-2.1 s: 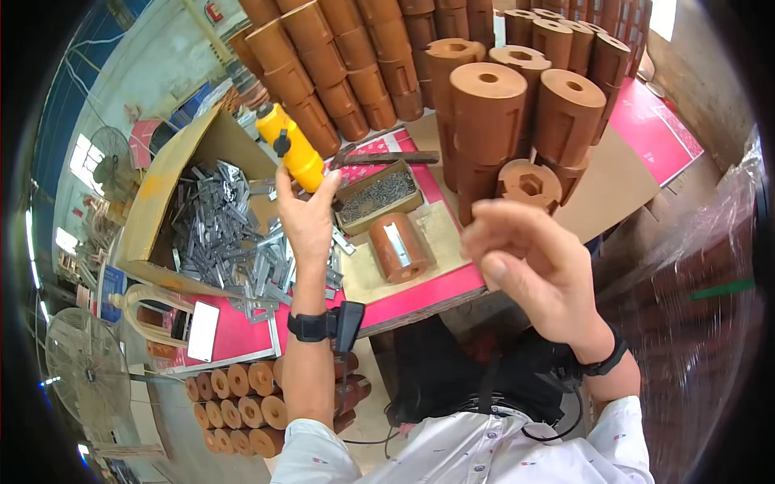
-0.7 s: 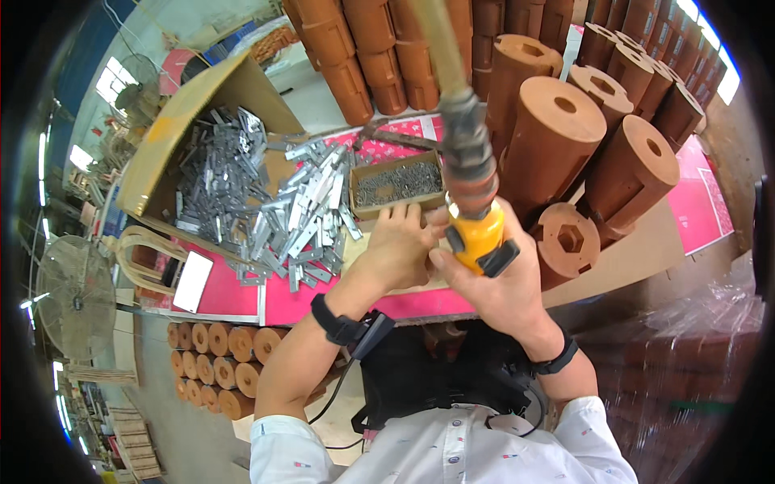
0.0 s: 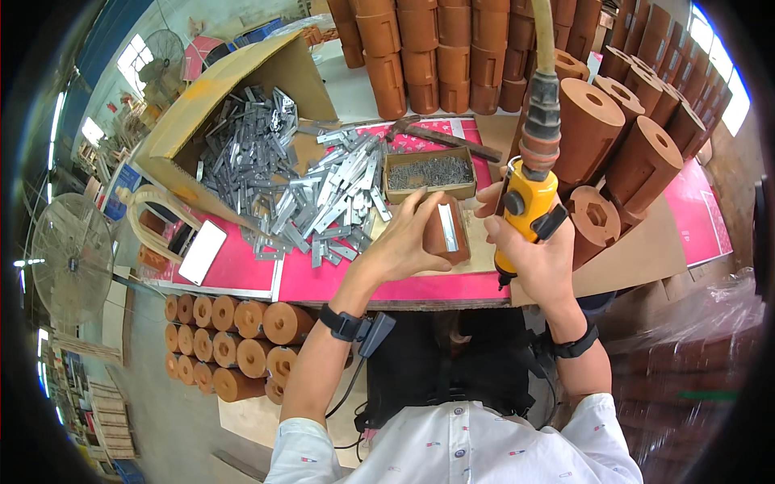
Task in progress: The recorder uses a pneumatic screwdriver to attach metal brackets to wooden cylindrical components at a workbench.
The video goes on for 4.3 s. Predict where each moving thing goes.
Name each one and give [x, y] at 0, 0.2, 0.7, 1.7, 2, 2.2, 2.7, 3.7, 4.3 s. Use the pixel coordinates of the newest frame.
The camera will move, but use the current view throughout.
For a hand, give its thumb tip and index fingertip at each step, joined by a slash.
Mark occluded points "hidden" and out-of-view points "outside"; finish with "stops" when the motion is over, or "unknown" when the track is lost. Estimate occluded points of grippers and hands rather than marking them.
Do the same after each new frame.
yellow pneumatic screwdriver: [526, 208] [538, 209] [530, 206] [535, 201] [535, 200] [532, 202] [537, 212] [641, 255] [602, 260]
brown wooden cylinder: [446, 232] [453, 231] [353, 285] [234, 422] [262, 419] [267, 405] [259, 394] stops
brown wooden cylinder: [590, 224] [590, 224] [590, 224] [590, 224] [590, 224] [590, 224] [590, 224] [586, 222] [419, 240]
left hand: [441, 267]/[436, 191] [452, 264]/[450, 196] [301, 299]/[342, 266] [232, 454]/[223, 409] [244, 434]/[247, 412] [250, 412]/[259, 398] [241, 422]/[225, 418] [577, 257]/[573, 199] [398, 242]/[359, 192]
right hand: [490, 224]/[501, 176] [503, 223]/[513, 172] [498, 222]/[503, 180] [515, 194]/[517, 156] [514, 193]/[517, 154] [510, 198]/[513, 158] [515, 209]/[519, 167] [598, 271]/[615, 221] [555, 274]/[578, 226]

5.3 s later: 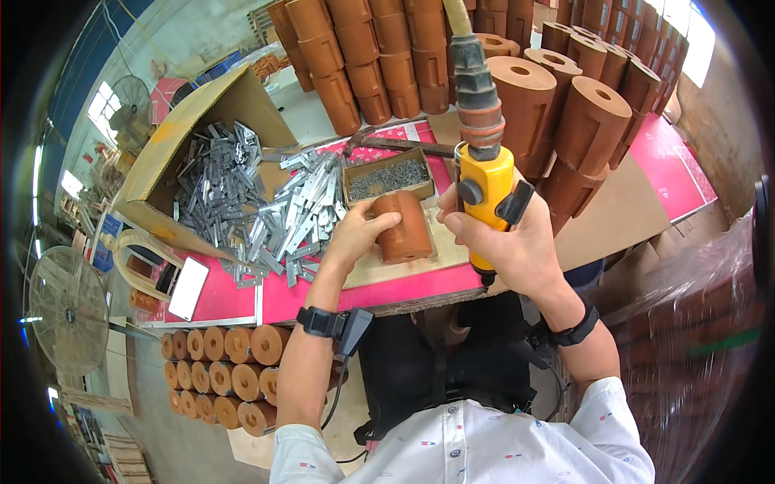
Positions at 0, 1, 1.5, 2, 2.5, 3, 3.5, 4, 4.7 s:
yellow pneumatic screwdriver: [486, 197] [460, 177] [454, 172] [458, 173] [455, 167] [458, 160] [448, 157] [443, 136] [442, 141]
flat silver metal bracket: hidden hidden hidden [327, 185] [341, 176] [390, 191] [397, 211] stops
left hand: [396, 214]/[384, 199] [416, 259]/[393, 194] [413, 259]/[394, 192] [336, 202]/[328, 183] [327, 181]/[327, 173] [391, 177]/[390, 169] [403, 215]/[403, 199] [390, 198]/[392, 189] [385, 205]/[391, 205]
right hand: [447, 220]/[454, 173] [427, 197]/[432, 153] [419, 194]/[428, 157] [423, 196]/[432, 148] [419, 191]/[427, 149] [419, 184]/[429, 143] [410, 181]/[419, 141] [410, 160]/[417, 115] [405, 166]/[416, 124]

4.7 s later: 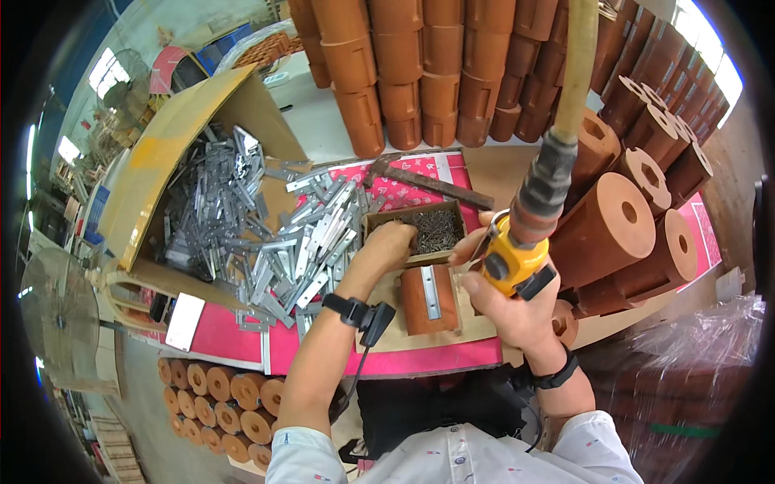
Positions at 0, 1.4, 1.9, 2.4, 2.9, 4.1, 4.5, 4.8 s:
yellow pneumatic screwdriver: [512, 257] [524, 258] [500, 257] [494, 248] [483, 240] [454, 204] [444, 178] [444, 176]
left hand: [405, 246]/[410, 245] [412, 275]/[407, 258] [418, 314]/[419, 289] [436, 314]/[431, 282] [435, 312]/[434, 280] [429, 288]/[425, 262] [423, 269]/[420, 251] [415, 269]/[417, 248]
right hand: [465, 279]/[483, 220] [501, 257]/[508, 196] [460, 261]/[464, 234] [447, 259]/[450, 210] [426, 261]/[447, 217] [406, 228]/[429, 179] [407, 201]/[427, 157] [399, 197]/[423, 164]

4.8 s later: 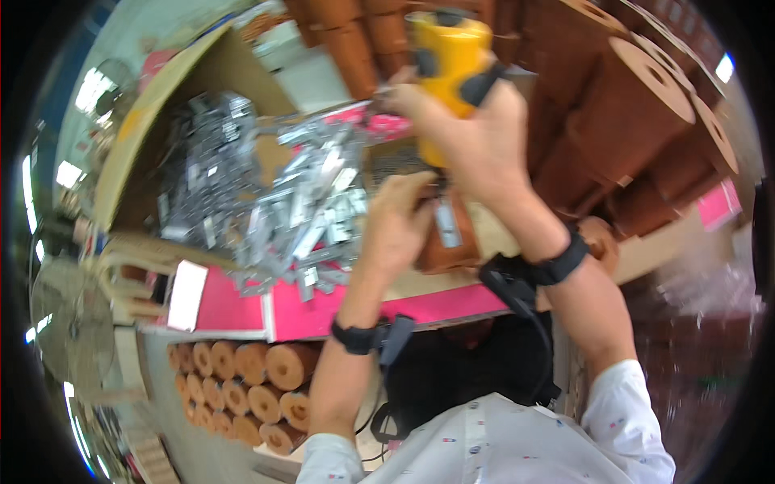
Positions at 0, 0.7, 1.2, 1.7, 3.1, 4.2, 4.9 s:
yellow pneumatic screwdriver: [448, 73] [477, 89] [469, 82] [472, 85] [487, 86] [533, 101] [502, 90]
left hand: [431, 204]/[431, 179] [455, 202]/[452, 175] [473, 272]/[427, 180] [478, 277]/[424, 180] [457, 255]/[424, 178] [404, 154]/[403, 147] [446, 238]/[440, 200]
right hand: [398, 98]/[422, 66] [441, 89]/[440, 78] [414, 100]/[437, 70] [423, 105]/[427, 81] [430, 103]/[449, 68] [481, 119]/[493, 78] [436, 116]/[455, 76]

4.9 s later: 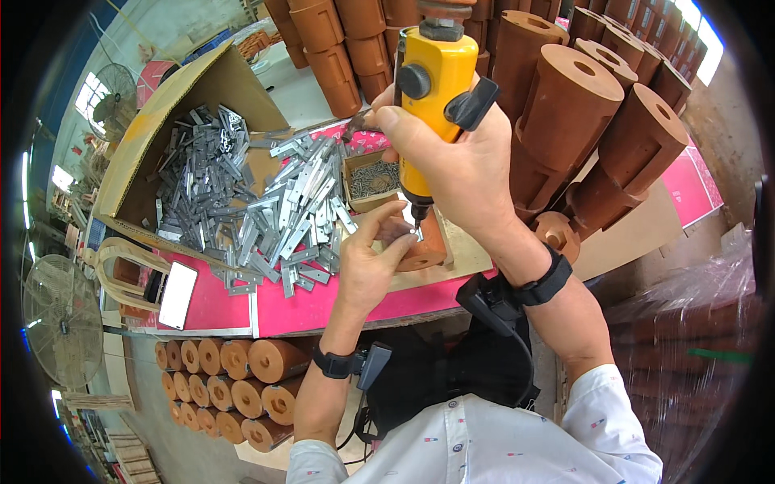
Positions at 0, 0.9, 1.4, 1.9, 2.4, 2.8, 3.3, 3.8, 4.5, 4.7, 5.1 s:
yellow pneumatic screwdriver: [432, 97] [423, 101] [408, 109] [406, 116] [407, 120] [425, 125] [408, 127] [479, 135] [464, 137] [472, 136] [466, 140]
brown wooden cylinder: [418, 238] [418, 238] [418, 238] [418, 238] [417, 236] [415, 232] [418, 233] [432, 226] [413, 232] stops
left hand: [410, 238]/[403, 204] [411, 235]/[407, 207] [407, 231]/[401, 206] [406, 232]/[402, 210] [429, 272]/[403, 189] [430, 268]/[398, 183] [431, 265]/[403, 187] [440, 262]/[433, 208] [405, 268]/[398, 193] [403, 267]/[392, 195] [349, 228]/[339, 193]
right hand: [378, 121]/[397, 91] [373, 129]/[389, 89] [367, 130]/[381, 101] [365, 140]/[387, 89] [362, 150]/[383, 93] [370, 156]/[394, 104] [368, 156]/[384, 103] [432, 152]/[447, 108] [419, 157]/[432, 114] stops

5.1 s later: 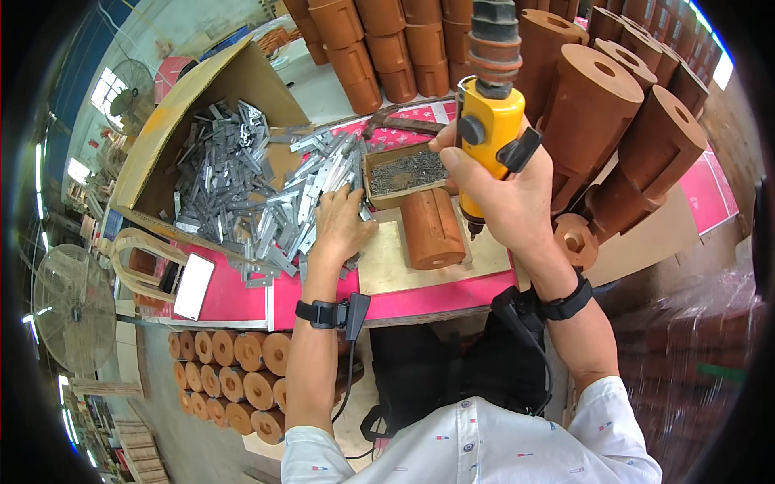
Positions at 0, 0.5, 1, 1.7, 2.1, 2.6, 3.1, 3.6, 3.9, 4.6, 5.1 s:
yellow pneumatic screwdriver: [487, 139] [487, 136] [482, 132] [482, 133] [480, 130] [483, 126] [483, 126] [484, 126] [487, 122] [478, 119] [476, 114]
flat silver metal bracket: hidden hidden [388, 199] [431, 199] [434, 214] stops
left hand: [368, 225]/[359, 190] [375, 223]/[361, 190] [376, 190]/[367, 167] [429, 187]/[425, 172] [431, 211]/[425, 195] [406, 181]/[409, 174] [402, 179]/[408, 176] [404, 179]/[404, 174] [401, 170]/[403, 166] [447, 267]/[421, 186] [387, 202]/[391, 182]

